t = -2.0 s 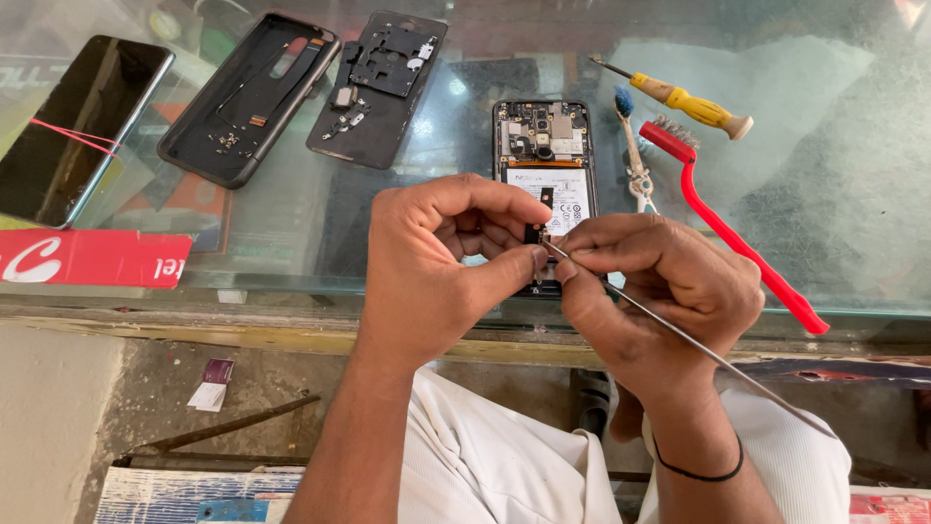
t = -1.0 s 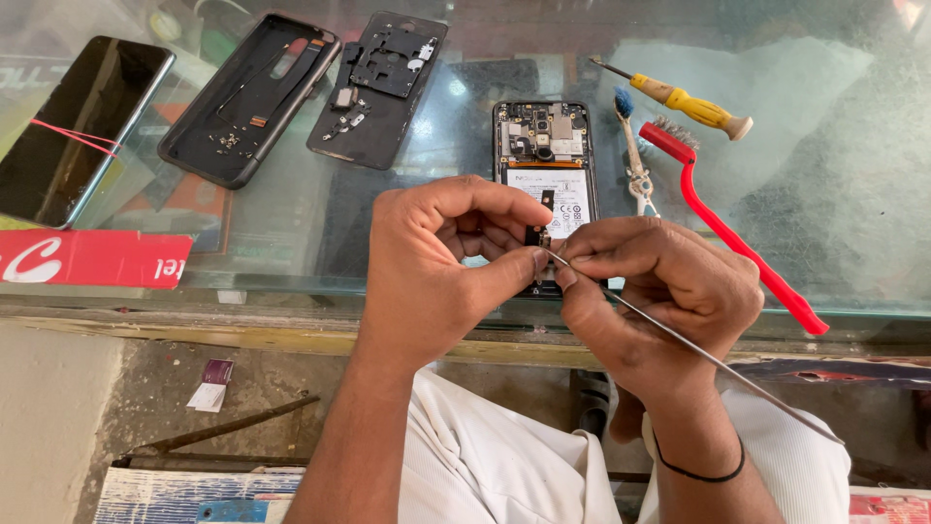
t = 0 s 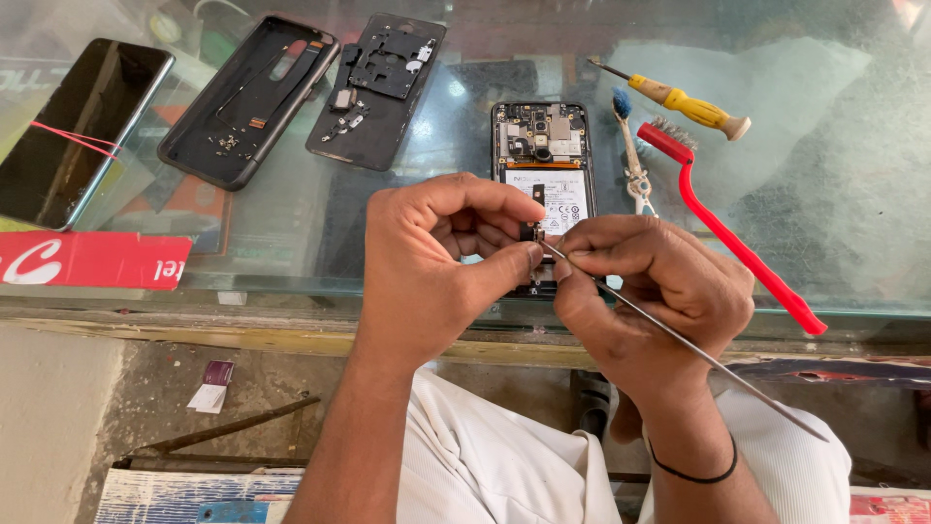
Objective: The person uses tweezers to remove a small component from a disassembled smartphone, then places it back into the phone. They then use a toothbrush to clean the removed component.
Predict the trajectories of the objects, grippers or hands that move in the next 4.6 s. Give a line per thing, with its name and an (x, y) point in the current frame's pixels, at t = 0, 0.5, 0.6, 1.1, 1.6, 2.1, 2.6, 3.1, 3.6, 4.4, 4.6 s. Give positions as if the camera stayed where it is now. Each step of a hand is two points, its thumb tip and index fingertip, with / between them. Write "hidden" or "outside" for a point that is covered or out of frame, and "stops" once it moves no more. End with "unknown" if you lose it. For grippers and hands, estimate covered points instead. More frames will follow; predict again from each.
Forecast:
metal tweezers: (681, 339) (687, 342) (686, 341) (686, 342) (692, 346) (692, 348) (691, 350) (694, 353) (717, 291) (737, 308) (720, 274)
left hand: (539, 250)/(533, 217) (541, 247)/(533, 211) (543, 248)/(533, 212) (542, 250)/(532, 214) (541, 252)/(536, 201) (546, 256)/(541, 206) (547, 259)/(540, 217) (544, 259)/(539, 219) (538, 255)/(533, 213) (524, 217)/(526, 200) (515, 224)/(523, 199)
right hand: (575, 256)/(594, 262) (568, 255)/(594, 265) (568, 256)/(591, 264) (571, 254)/(594, 264) (578, 253)/(603, 253) (567, 253)/(597, 269) (565, 260)/(595, 269) (564, 258)/(590, 268) (634, 220)/(652, 225) (747, 324)/(757, 310) (733, 287)/(750, 272)

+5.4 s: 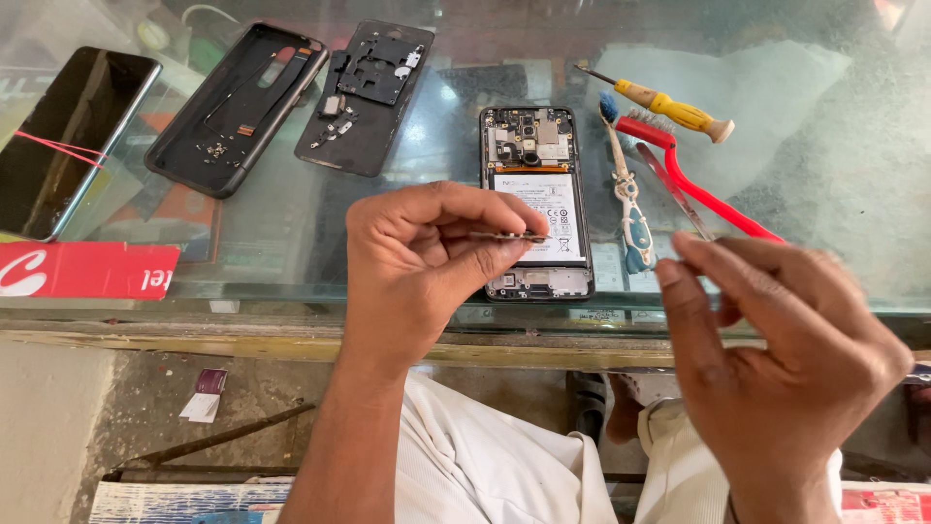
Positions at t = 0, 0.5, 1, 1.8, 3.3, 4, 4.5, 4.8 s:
small charging port circuit board: (512, 236) (545, 269) (547, 263) (540, 279) (555, 285) (548, 286) (539, 286) (536, 287)
opened smartphone with exposed battery: (537, 199) (537, 199) (537, 199) (533, 198) (560, 201) (536, 201) (528, 204) (526, 204)
left hand: (519, 242)/(519, 217) (523, 278)/(535, 255) (529, 259)/(527, 242) (527, 273)/(530, 261) (518, 277)/(510, 276) (522, 287)/(524, 278) (525, 323)/(512, 270) (526, 318)/(518, 281)
right hand: (675, 245)/(693, 224) (586, 277)/(600, 255) (588, 277)/(607, 250) (565, 310)/(591, 280) (565, 302)/(597, 281) (568, 301)/(599, 280) (560, 317)/(584, 276) (549, 318)/(564, 277)

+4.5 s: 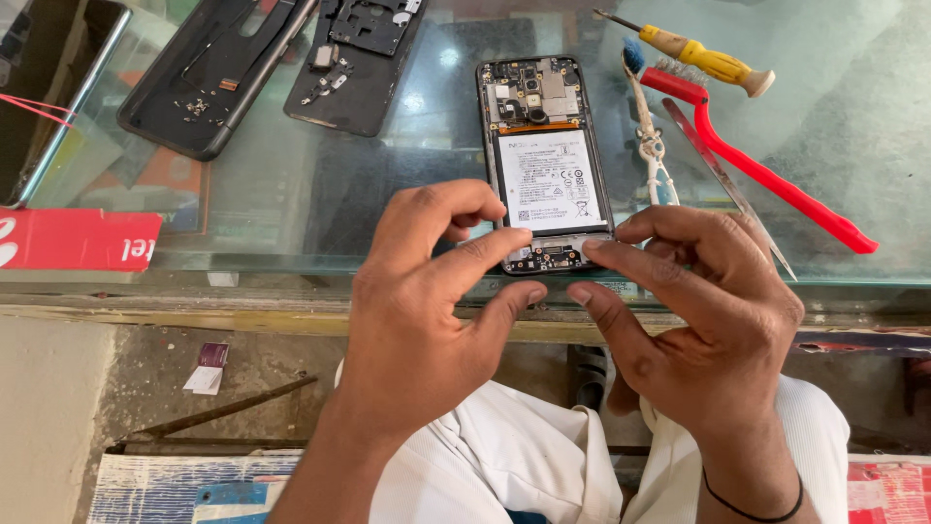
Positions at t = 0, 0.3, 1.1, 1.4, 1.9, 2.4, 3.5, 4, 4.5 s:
small charging port circuit board: (553, 258) (551, 258) (550, 257) (550, 259) (550, 257) (546, 259) (568, 264) stops
opened smartphone with exposed battery: (544, 163) (543, 164) (550, 160) (551, 160) (551, 159) (551, 154) (560, 141) (565, 141) (571, 148)
left hand: (536, 298)/(523, 240) (538, 293)/(529, 252) (535, 279)/(522, 247) (534, 273)/(523, 251) (532, 285)/(520, 249) (520, 272)/(514, 243) (546, 268)/(549, 223) (551, 269)/(555, 229) (556, 277)/(561, 234)
right hand: (575, 292)/(603, 247) (562, 293)/(581, 247) (571, 286)/(584, 247) (571, 285)/(584, 248) (568, 286)/(585, 245) (567, 285)/(579, 246) (575, 268)/(627, 234) (577, 270)/(624, 240) (582, 276)/(634, 244)

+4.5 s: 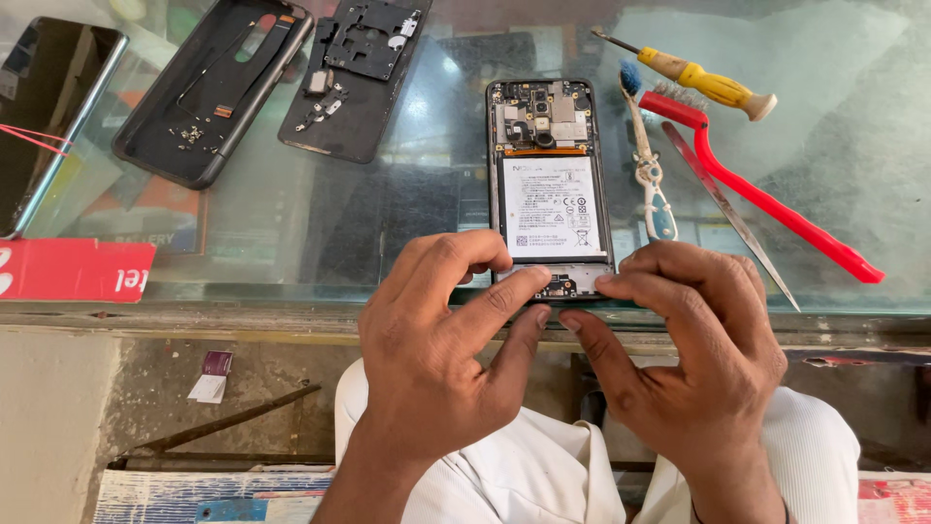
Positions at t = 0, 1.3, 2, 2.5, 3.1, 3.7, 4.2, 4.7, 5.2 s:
small black and silver bracket: (321, 112) (321, 112) (340, 129) (342, 130) (596, 282) (622, 279) (604, 386) (546, 365) (500, 209)
left hand: (538, 312)/(541, 273) (335, 377)/(318, 370) (315, 157)/(312, 144) (302, 155)/(306, 151) (562, 317)/(547, 306) (531, 287)/(532, 248) (600, 418)/(594, 371) (552, 390)/(529, 331) (509, 233)/(497, 153)
right hand: (566, 309)/(615, 280) (584, 321)/(625, 292) (592, 317)/(631, 289) (595, 325)/(633, 293) (643, 312)/(654, 280) (664, 296)/(678, 291) (622, 402)/(642, 416) (684, 386)/(728, 373) (761, 161)/(784, 114)

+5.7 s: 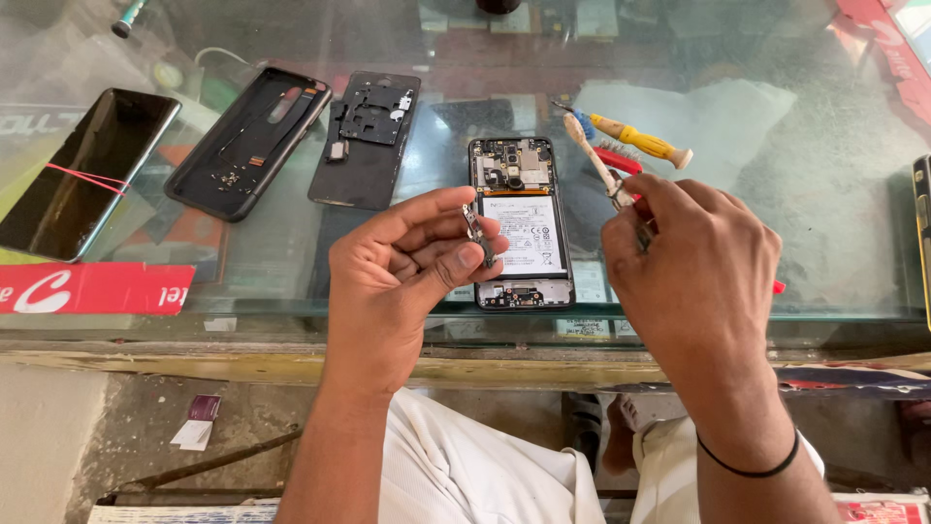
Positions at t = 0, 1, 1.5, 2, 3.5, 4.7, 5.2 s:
small black and silver bracket: (477, 234) (514, 366) (526, 359) (544, 343) (527, 363) (538, 402) (512, 381)
white and blue toothbrush: (620, 195) (574, 483) (566, 480) (581, 450) (572, 465) (581, 463) (574, 480)
left hand: (477, 247)/(470, 193) (512, 394)/(517, 337) (504, 361)/(511, 323) (532, 392)/(514, 325) (535, 406)/(486, 357) (541, 420)/(474, 362) (520, 408)/(458, 354)
right hand: (632, 211)/(635, 179) (588, 480)/(583, 438) (573, 490)/(578, 442) (582, 472)/(589, 428) (582, 492)/(583, 444) (584, 487)/(590, 446) (579, 498)/(583, 453)

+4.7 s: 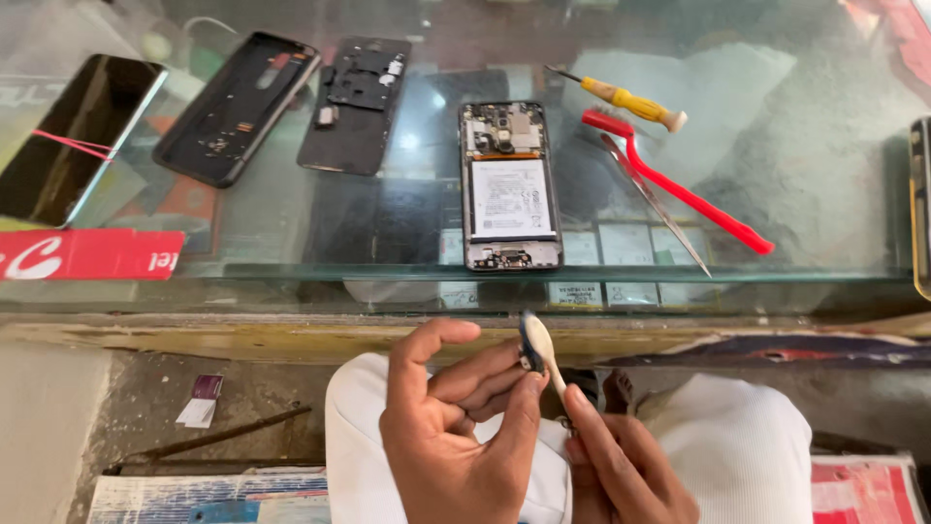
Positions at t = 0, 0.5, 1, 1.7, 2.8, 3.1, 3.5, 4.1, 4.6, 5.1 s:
small black and silver bracket: (525, 352) (500, 332) (524, 320) (539, 306) (554, 307) (531, 311) (538, 313) (538, 315) (537, 300) (538, 314)
white and blue toothbrush: (570, 419) (563, 435) (597, 414) (571, 400) (575, 392) (596, 379) (602, 374) (596, 377) (586, 385) (599, 372)
left hand: (527, 369)/(463, 316) (507, 357)/(447, 308) (516, 330)/(516, 296) (506, 336)/(513, 303) (509, 342)/(514, 308) (500, 337)/(508, 302) (506, 334)/(513, 297) (509, 330)/(517, 296) stops
right hand: (573, 441)/(578, 401) (568, 451)/(571, 407) (594, 426)/(606, 385) (568, 407)/(581, 371) (587, 402)/(597, 365) (582, 408)/(585, 370) (581, 399)/(590, 360) (592, 393)/(595, 352) (575, 405)/(579, 367) (605, 379)/(618, 341)

